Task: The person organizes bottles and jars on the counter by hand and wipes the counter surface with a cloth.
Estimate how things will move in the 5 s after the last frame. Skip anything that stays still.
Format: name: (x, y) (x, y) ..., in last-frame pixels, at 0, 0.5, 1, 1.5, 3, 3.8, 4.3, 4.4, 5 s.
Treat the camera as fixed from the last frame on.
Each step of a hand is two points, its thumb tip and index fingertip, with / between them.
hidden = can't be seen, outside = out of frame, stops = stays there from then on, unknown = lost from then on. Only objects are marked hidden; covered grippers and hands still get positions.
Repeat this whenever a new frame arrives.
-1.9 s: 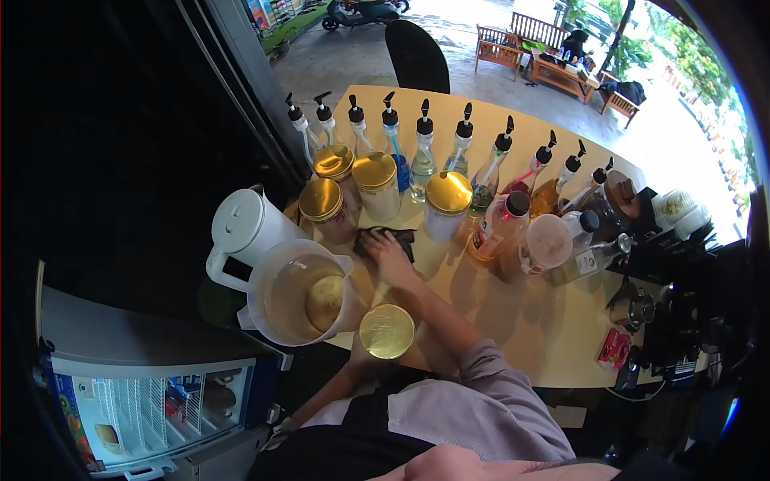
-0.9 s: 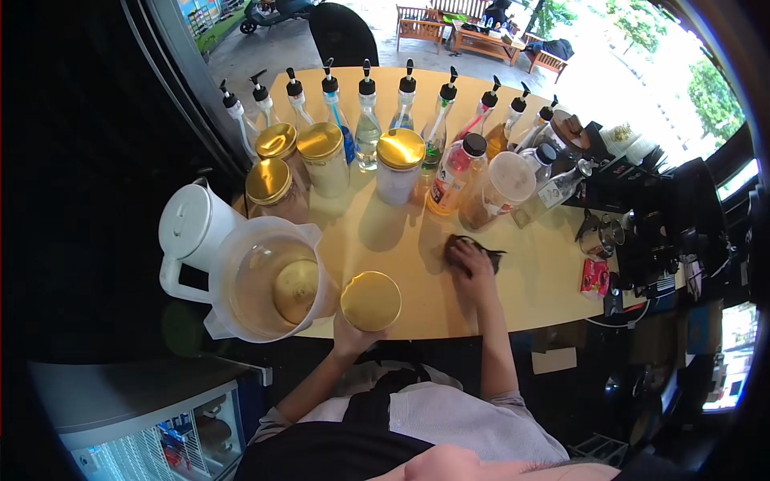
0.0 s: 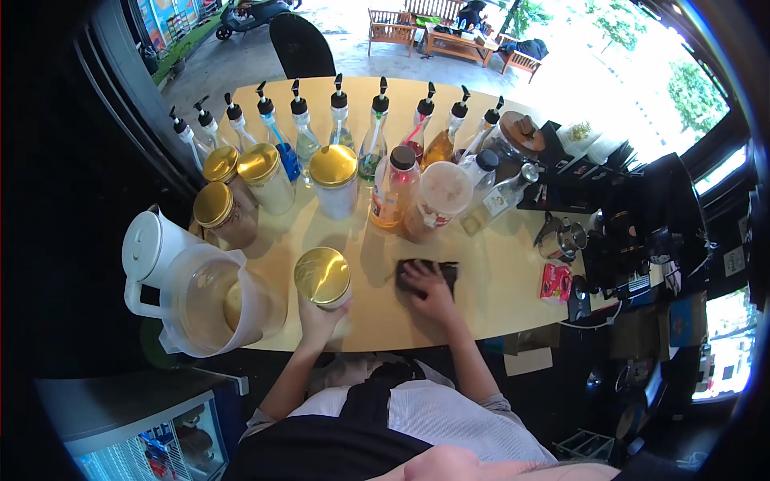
dark brown cloth: (427, 279) (388, 300) (353, 306) (353, 303) (308, 238) (285, 197) (284, 200) (283, 199) (285, 210)
gold-lidded jar of white powder: (325, 281) (362, 232) (368, 226) stops
gold-lidded jar of cream powder: (265, 178) (265, 178) (265, 178) (264, 176) (304, 323) stops
left hand: (350, 301)/(328, 276) (380, 260)/(343, 234) (291, 221)/(260, 215) (292, 183)/(251, 192) (332, 329)/(304, 311) (321, 322)/(305, 301) (315, 319)/(307, 301) (319, 320)/(305, 302) (331, 331)/(301, 301)
right hand: (414, 290)/(406, 270) (385, 326)/(366, 321) (352, 330)/(332, 329) (353, 332)/(333, 328) (310, 242)/(308, 225) (268, 210)/(269, 186) (266, 212)/(265, 189) (268, 212)/(267, 188) (271, 228)/(264, 206)

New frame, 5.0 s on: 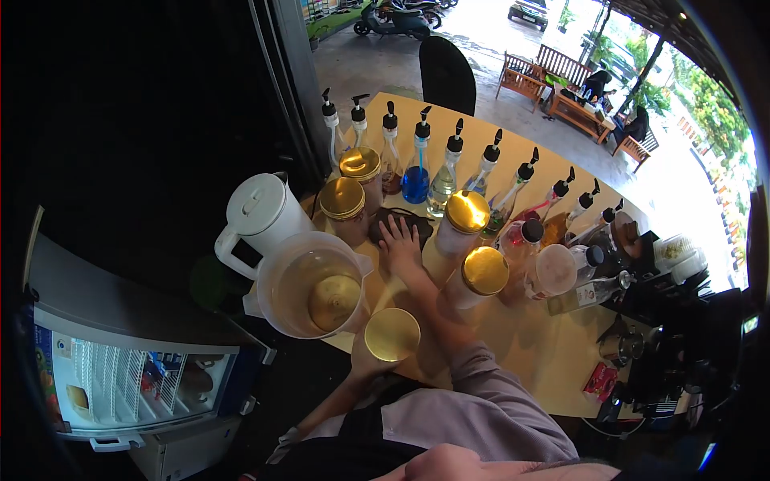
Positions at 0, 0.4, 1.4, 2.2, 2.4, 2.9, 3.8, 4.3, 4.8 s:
dark brown cloth: (401, 228) (408, 223) (409, 233) (408, 225) (401, 261) (408, 219) (389, 257) (408, 222) (403, 262)
right hand: (382, 239)/(383, 217) (387, 230)/(392, 209) (391, 243)/(391, 223) (393, 233)/(392, 213) (390, 278)/(383, 258) (391, 227)/(390, 208) (376, 275)/(371, 259) (391, 226)/(392, 209) (390, 282)/(388, 264)

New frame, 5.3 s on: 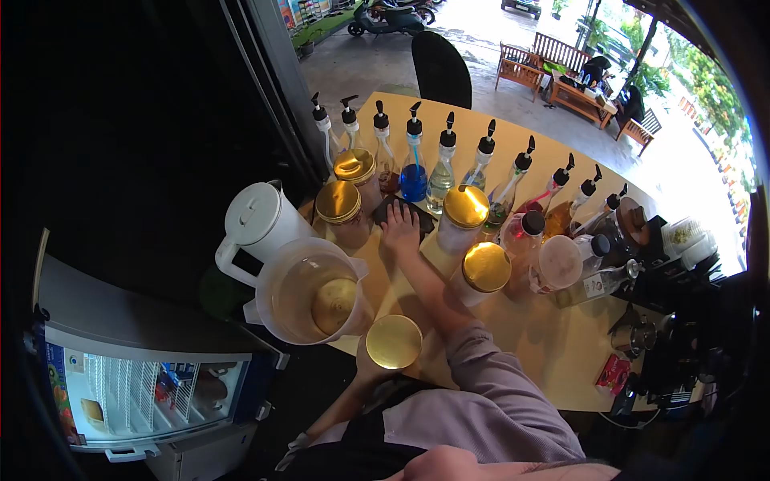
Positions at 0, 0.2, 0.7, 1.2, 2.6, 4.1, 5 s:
dark brown cloth: (403, 218) (403, 232) (405, 229) (403, 224) (414, 230) (455, 336) (448, 332)
gold-lidded jar of cream powder: (391, 345) (392, 345) (390, 346) (391, 346) (388, 347) (431, 259) (434, 260)
left hand: (408, 361)/(394, 325) (409, 360)/(395, 325) (396, 353)/(389, 329) (406, 360)/(396, 330) (403, 359)/(385, 329) (446, 283)/(418, 263) (293, 310)/(279, 300)
right hand: (383, 220)/(391, 200) (381, 245)/(383, 225) (387, 228)/(388, 218) (388, 224)/(388, 212) (397, 231)/(397, 218) (448, 347)/(447, 334) (371, 346)/(388, 283)

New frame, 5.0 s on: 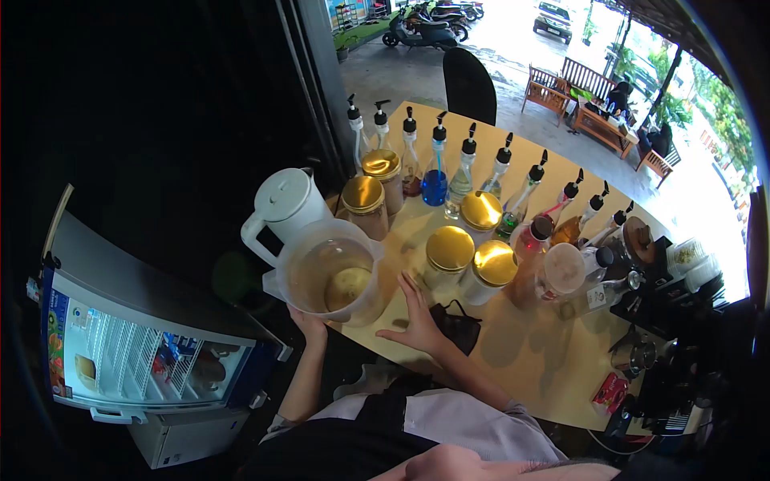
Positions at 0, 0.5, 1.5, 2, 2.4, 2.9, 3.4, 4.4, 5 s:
dark brown cloth: (455, 329) (455, 329) (455, 329) (448, 329) (448, 329) (446, 320) (417, 303) (380, 253) (368, 226)
gold-lidded jar of brown powder: (366, 206) (366, 206) (366, 206) (367, 207) (369, 210) (383, 277) (376, 337) (372, 333) (374, 326)
translucent plastic pitcher: (330, 272) (319, 270) (298, 273) stops
left hand: (307, 290)/(295, 280) (295, 281)/(293, 273) (375, 339)/(372, 330) (393, 226)/(351, 221) (393, 219)/(354, 216) (406, 291)/(379, 276) (403, 348)/(388, 320) (391, 350)/(372, 313) (381, 335)/(378, 306)
right hand: (379, 331)/(402, 272) (333, 326)/(372, 272) (390, 323)/(386, 304) (430, 342)/(430, 317) (431, 343)/(430, 318) (428, 328)/(431, 306) (402, 312)/(394, 289) (361, 262)/(361, 242) (354, 233)/(353, 215)

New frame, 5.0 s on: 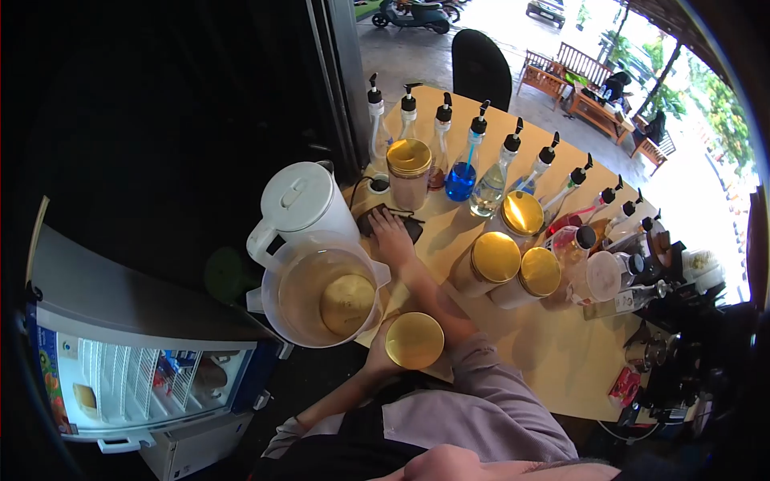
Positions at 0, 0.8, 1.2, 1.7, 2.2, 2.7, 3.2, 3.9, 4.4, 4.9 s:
dark brown cloth: (391, 226) (426, 247) (428, 258) (428, 258) (426, 255) (421, 207) (421, 214) (428, 238) (429, 234) (437, 219)
gold-lidded jar of tan powder: (409, 173) (409, 173) (410, 172) (373, 194) (370, 199) stops
right hand: (374, 233)/(372, 213) (408, 253)/(412, 235) (400, 195)/(433, 174) (370, 223)/(401, 193) (409, 269)/(408, 245) (405, 208)/(404, 188) (405, 211)/(401, 193) (414, 242)/(414, 224) (418, 231)/(420, 215) (420, 214)/(426, 202)

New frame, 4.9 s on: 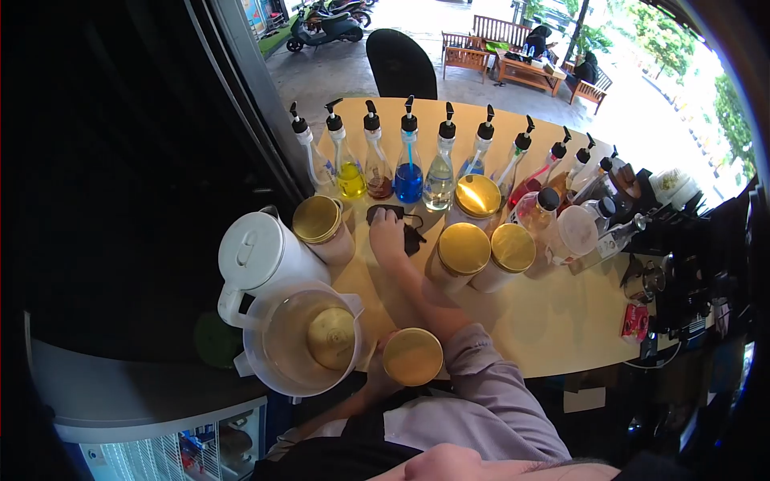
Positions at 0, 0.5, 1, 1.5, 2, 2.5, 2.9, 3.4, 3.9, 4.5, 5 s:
dark brown cloth: (396, 227) (401, 246) (392, 278) (388, 276) (388, 276) (403, 297) (441, 326) (477, 337) stops
gold-lidded jar of brown powder: (409, 358) (413, 358) (409, 359) (409, 358) (409, 358) (409, 360) (412, 362) (404, 289) (346, 237) (335, 229) (359, 230)
gold-lidded jar of tan powder: (324, 230) (324, 230) (324, 230) (335, 207) (351, 191) stops
left hand: (416, 364)/(406, 340) (410, 363)/(404, 343) (424, 372)/(399, 331) (424, 369)/(410, 333) (424, 368)/(405, 332) (420, 372)/(400, 336) (430, 372)/(422, 346) (420, 299)/(384, 290) (370, 242)/(321, 254) (358, 232)/(314, 244) (475, 279)/(440, 252)
right hand: (378, 227)/(380, 213) (388, 246)/(386, 228) (366, 260)/(374, 240) (335, 237)/(357, 192) (349, 218)/(384, 187) (391, 301)/(379, 278) (430, 328)/(414, 311) (458, 339)/(444, 329) (460, 340)/(445, 330) unknown

